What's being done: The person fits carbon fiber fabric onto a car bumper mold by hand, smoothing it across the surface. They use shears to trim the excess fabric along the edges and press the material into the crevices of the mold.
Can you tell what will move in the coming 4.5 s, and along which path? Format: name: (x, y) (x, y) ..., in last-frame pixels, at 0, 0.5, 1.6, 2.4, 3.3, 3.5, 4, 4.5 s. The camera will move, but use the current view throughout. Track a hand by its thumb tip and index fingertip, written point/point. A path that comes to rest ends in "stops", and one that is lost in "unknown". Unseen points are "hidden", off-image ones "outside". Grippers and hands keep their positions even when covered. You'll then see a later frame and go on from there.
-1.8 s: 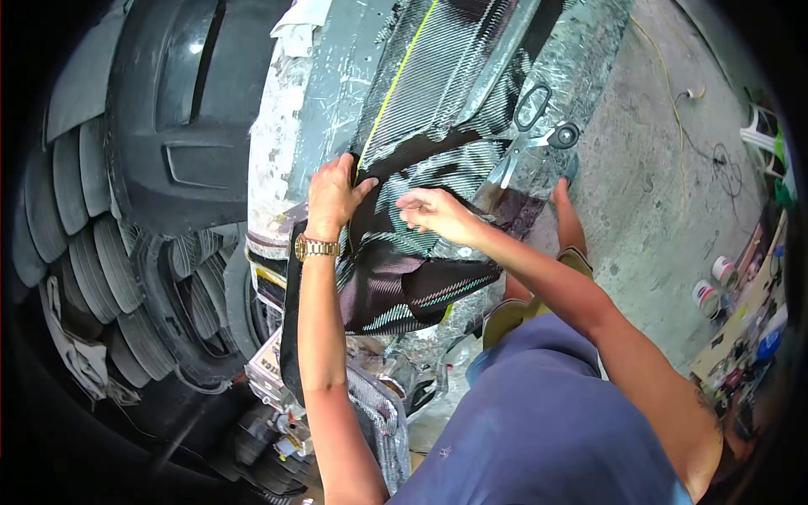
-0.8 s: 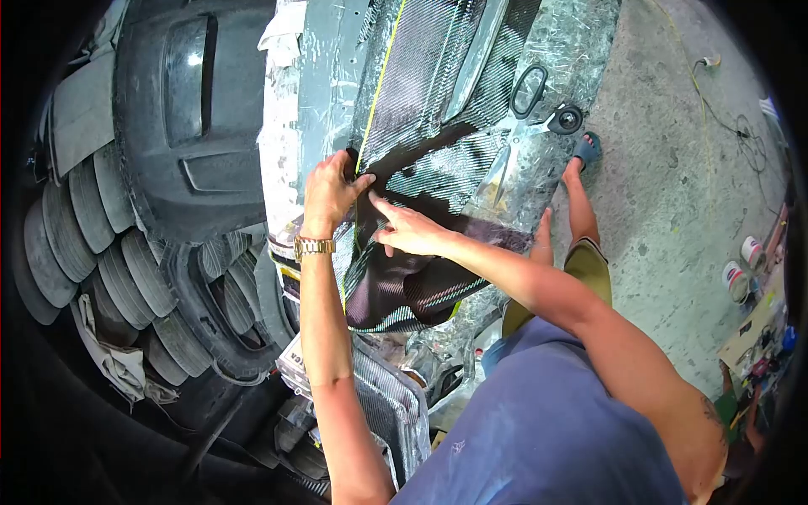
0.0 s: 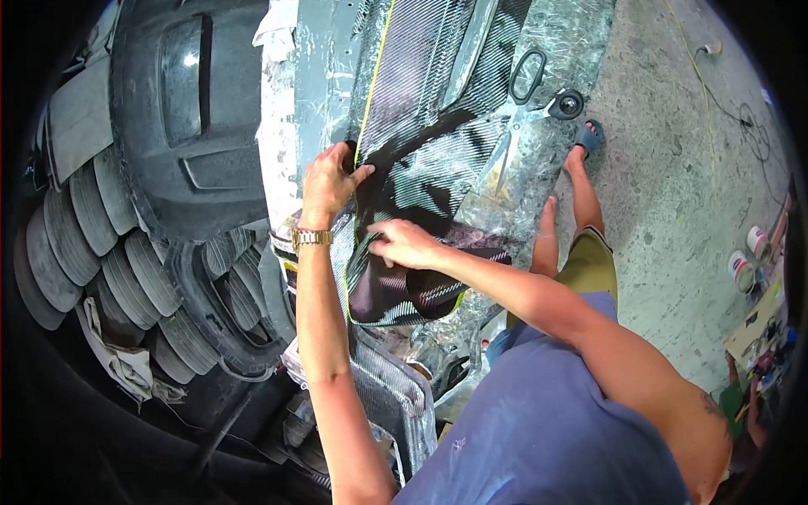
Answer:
carbon fiber fabric sheet with yellow edge: (418, 145) (418, 148) (410, 153) (400, 172) (390, 203) (391, 194) (406, 164) (408, 171)
left hand: (372, 169)/(347, 165) (367, 202)/(345, 185) (358, 204)/(332, 194) (371, 242)/(367, 247) (398, 245)/(382, 237) (398, 243)/(377, 235) (389, 238)/(370, 231) (392, 243)/(373, 239)
right hand: (372, 247)/(370, 231) (382, 220)/(388, 212) (367, 238)/(389, 236) (355, 194)/(368, 192) (347, 195)/(362, 198) (384, 192)/(397, 188) (570, 126)/(529, 104) (574, 108)/(537, 92)

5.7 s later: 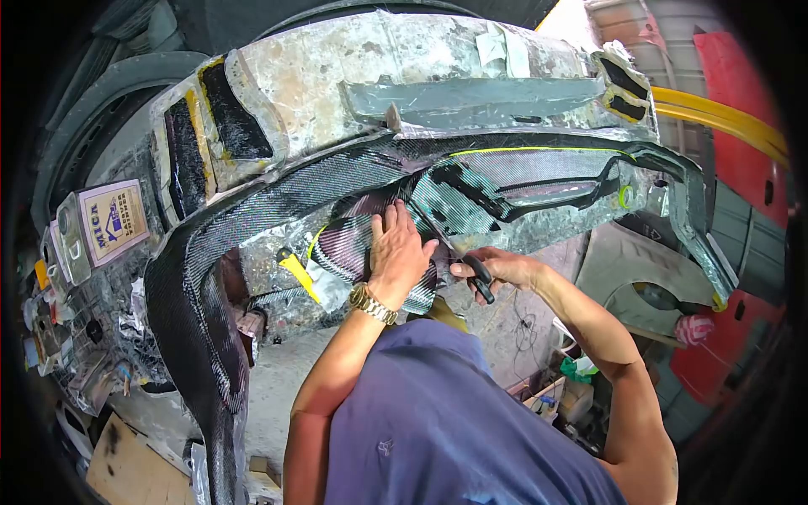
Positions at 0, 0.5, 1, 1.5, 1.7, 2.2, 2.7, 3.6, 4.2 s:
black-handled shears: (451, 250) (448, 244) (451, 245) (453, 250) (453, 252) (450, 243) (444, 239) (496, 274) (457, 277)
carbon fiber fabric sheet with yellow edge: (452, 199) (454, 198) (456, 197) (457, 198) (459, 197) (458, 196) (456, 196) (473, 201) (453, 193)
left hand: (432, 242)/(404, 210) (427, 248)/(406, 213) (428, 247)/(407, 213) (429, 242)/(407, 211) (429, 242)/(406, 211) (429, 245)/(406, 214) (426, 246)/(407, 216) (421, 204)/(404, 186) (414, 193)/(400, 186)
right hand: (452, 266)/(465, 280) (442, 262)/(457, 274) (443, 263)/(456, 272) (448, 268)/(457, 274) (450, 266)/(460, 279) (447, 255)/(462, 272) (439, 253)/(451, 269) (503, 299)/(484, 313) (479, 284)/(468, 310)

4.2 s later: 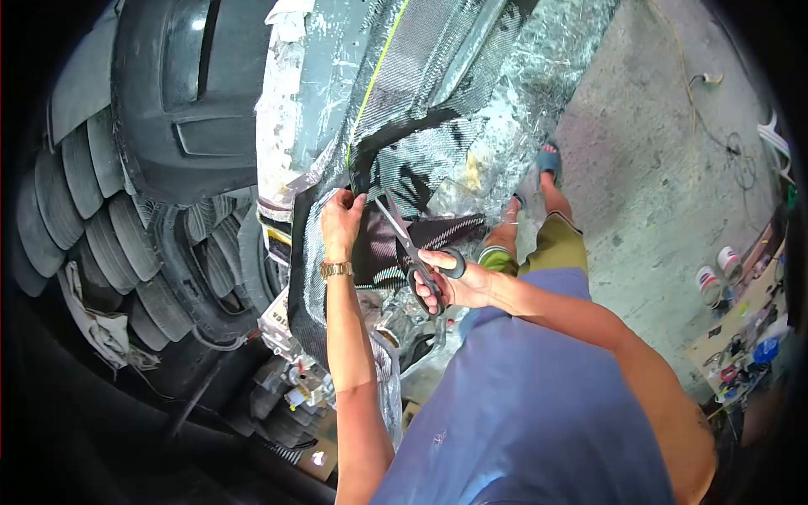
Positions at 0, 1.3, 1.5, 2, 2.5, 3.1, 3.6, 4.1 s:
black-handled shears: (410, 249) (402, 264) (396, 266) (395, 267) (398, 268) (403, 259) (413, 265) (521, 276)
carbon fiber fabric sheet with yellow edge: (413, 139) (427, 159) (427, 157) (430, 154) (431, 153) (426, 150) (426, 150) (394, 196)
left hand: (361, 195)/(352, 199) (352, 194)/(355, 194) (350, 195)/(351, 197) (352, 193)/(348, 198) (351, 191)/(348, 199) (344, 192)/(343, 197) (331, 188)/(339, 195) (384, 294)/(359, 262)
right hand: (423, 248)/(423, 281) (413, 254)/(394, 288) (407, 261)/(388, 291) (399, 267)/(387, 292) (402, 272)/(391, 293) (399, 261)/(399, 284) (414, 267)/(410, 299) (501, 299)/(502, 291)

